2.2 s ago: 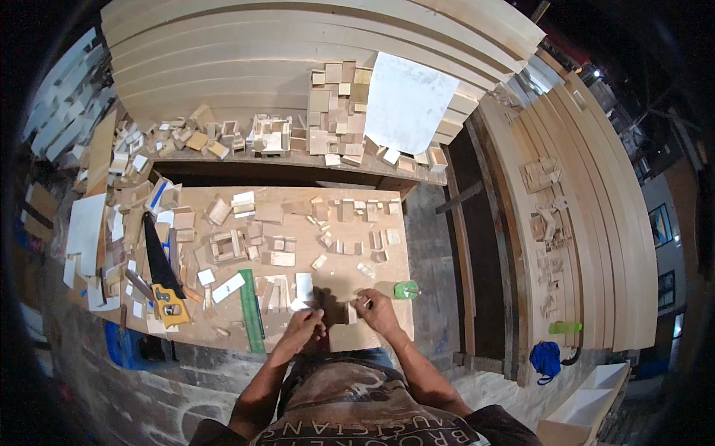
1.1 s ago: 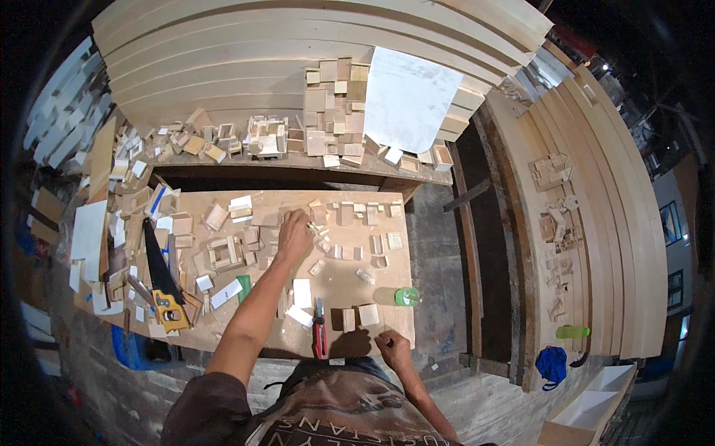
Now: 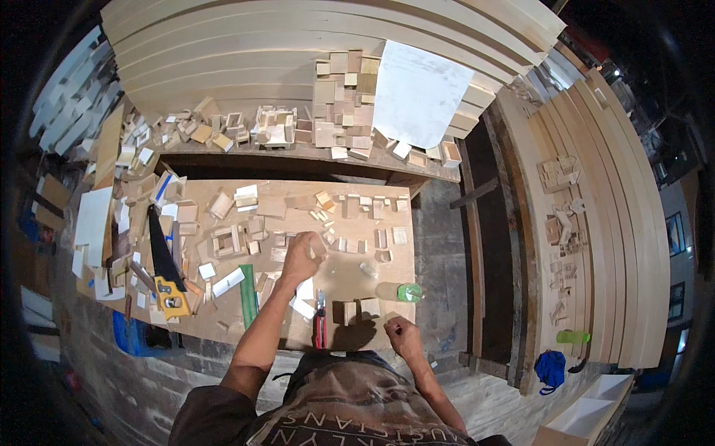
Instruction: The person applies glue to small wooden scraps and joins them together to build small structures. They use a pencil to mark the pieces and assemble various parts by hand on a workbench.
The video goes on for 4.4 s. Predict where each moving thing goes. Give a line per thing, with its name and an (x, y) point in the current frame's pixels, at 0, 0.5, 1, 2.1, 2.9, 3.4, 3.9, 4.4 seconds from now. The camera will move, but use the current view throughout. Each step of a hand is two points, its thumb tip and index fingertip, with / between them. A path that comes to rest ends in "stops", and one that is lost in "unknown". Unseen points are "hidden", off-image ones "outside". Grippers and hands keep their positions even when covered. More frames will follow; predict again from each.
thin orange-tan wooden tile with white back: (324, 198) (324, 198) (324, 198) (324, 198) (325, 198) (358, 268) (356, 280) (363, 271)
small partly assembled wooden box: (320, 248) (339, 271) (337, 276) (333, 268) (336, 272) (345, 279) stops
left hand: (320, 257)/(313, 234) (336, 280)/(338, 262) (329, 290)/(327, 274) (335, 286)/(337, 272) (343, 286)/(344, 278) (336, 285)/(338, 268) (338, 285)/(341, 267) (345, 281)/(345, 264)
right hand: (386, 325)/(390, 324) (379, 326)/(384, 323) (377, 325)/(381, 318) (358, 235)/(359, 231) (329, 200)/(334, 196) (362, 270)/(366, 272) (354, 278)/(357, 276) (367, 276)/(367, 273)

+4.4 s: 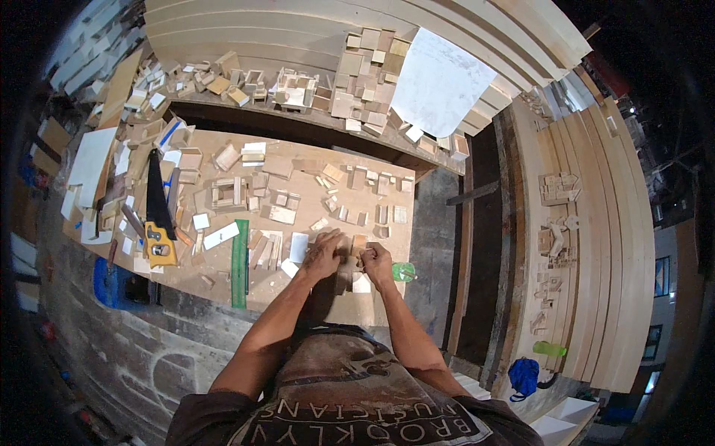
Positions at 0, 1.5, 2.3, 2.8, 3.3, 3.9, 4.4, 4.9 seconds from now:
red utility knife: (312, 295) (312, 295) (312, 295) (312, 295) (332, 313) (339, 332) stops
thin orange-tan wooden tile with white back: (359, 244) (372, 263) (361, 305) (301, 319) (301, 316) (328, 310) stops
left hand: (339, 253)/(341, 235) (364, 258)/(362, 266) (354, 313)/(357, 302) (309, 328)/(295, 311) (305, 320)/(299, 301) (326, 313)/(325, 298) (323, 307)/(324, 298) (324, 308)/(325, 300)
right hand: (362, 251)/(362, 248) (378, 259)/(376, 257) (368, 307)/(366, 303) (321, 300)/(323, 293) (331, 314)/(338, 298) (337, 333)/(339, 328) (331, 333)/(337, 330) (331, 329)/(337, 328)

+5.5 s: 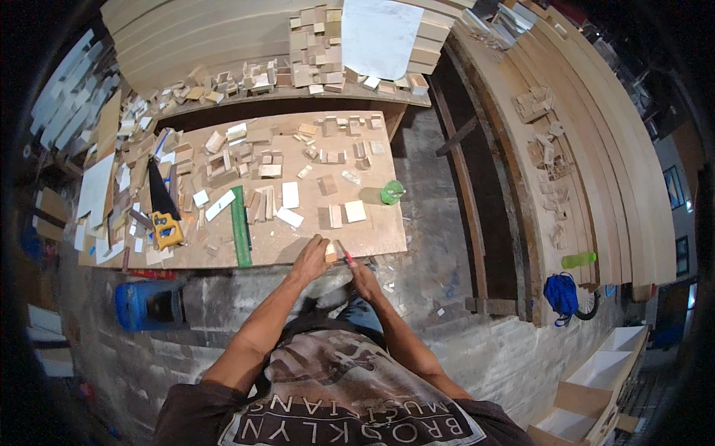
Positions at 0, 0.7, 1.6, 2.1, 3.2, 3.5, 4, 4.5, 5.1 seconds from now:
red utility knife: (349, 259) (341, 261) (338, 259) (341, 265) (344, 260) (346, 264) (360, 257) (351, 274) (339, 270)
right hand: (351, 265)/(352, 265) (344, 271)/(351, 267) (341, 271)/(349, 268) (346, 272)/(352, 271) (349, 267)/(355, 267) (352, 269)/(357, 268) (359, 262)/(362, 262) (354, 282)/(360, 282) (343, 281)/(351, 276)

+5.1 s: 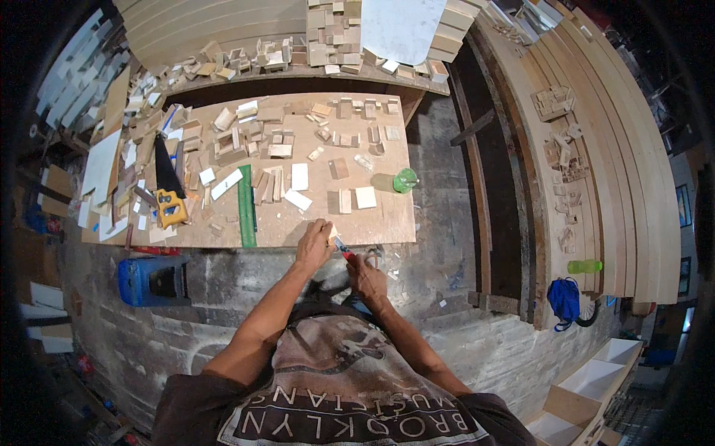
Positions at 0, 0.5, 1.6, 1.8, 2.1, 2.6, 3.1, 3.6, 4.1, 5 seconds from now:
red utility knife: (346, 254) (363, 250) (288, 221) stops
thin orange-tan wooden tile with white back: (333, 234) (326, 233) (287, 234) (331, 193) (359, 153) (348, 157) (345, 158) (345, 157) (339, 155) (346, 155)
small partly assembled wooden box: (338, 168) (338, 168) (338, 168) (338, 168) (336, 172) (342, 178) (344, 178) stops
left hand: (333, 249)/(330, 224) (326, 248)/(335, 231) (285, 236)/(287, 234) (321, 202)/(325, 207) (337, 179)/(334, 173) (335, 184)/(339, 164) (336, 182)/(343, 164) (343, 183)/(344, 165) (331, 185)/(337, 161) (331, 185)/(338, 172)
right hand: (350, 267)/(358, 262) (364, 256)/(369, 258) (302, 246)/(295, 227) (333, 215)/(332, 208) (354, 177)/(358, 181) (350, 173)/(356, 179) (355, 177)/(354, 176) (355, 178)/(354, 178) (346, 184)/(348, 178) (353, 180)/(351, 170)

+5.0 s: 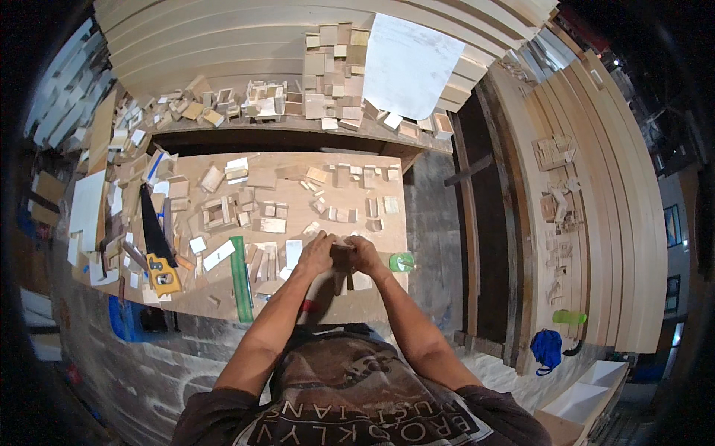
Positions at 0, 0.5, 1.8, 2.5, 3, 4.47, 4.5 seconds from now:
small partly assembled wooden box: (340, 254) (334, 254) (332, 251) (342, 256) (343, 258) (395, 277) (395, 277)
thin glue applicator stick: (409, 264) (417, 252) (407, 260) (417, 258) (384, 253) stops
left hand: (325, 256)/(332, 241) (338, 255)/(337, 238) (331, 237)/(335, 230) (347, 251)/(324, 239) (349, 270)/(337, 242) (399, 295)/(398, 262) (399, 294)/(397, 261)
right hand: (348, 250)/(346, 239) (419, 255)/(420, 246) (409, 263)/(409, 261) (433, 261)/(431, 258) (399, 256)/(395, 250) (396, 262)/(394, 258) (396, 262)/(394, 259)

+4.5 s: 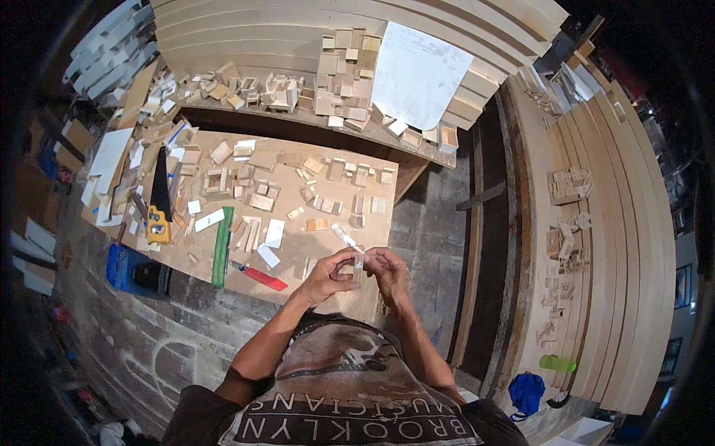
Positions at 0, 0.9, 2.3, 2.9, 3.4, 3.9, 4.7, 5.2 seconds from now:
small partly assembled wooden box: (356, 269) (363, 254) (315, 266) (316, 259) (320, 267) (333, 266) (340, 254) (336, 252)
thin glue applicator stick: (357, 248) (366, 244) (322, 243) (329, 254) (333, 263) (388, 267) (392, 259) (350, 258)
left hand: (358, 288)/(364, 255) (369, 266)/(366, 239) (314, 288)/(323, 251) (316, 276)/(321, 243) (318, 284)/(326, 248) (330, 283)/(339, 254) (340, 272)/(346, 244) (336, 267)/(342, 236)
right hand: (365, 257)/(365, 255) outside (329, 249)/(326, 241) (336, 262)/(336, 253) (349, 270)/(347, 264) (399, 272)/(402, 265) (394, 261)/(398, 255) (360, 265)/(361, 254)

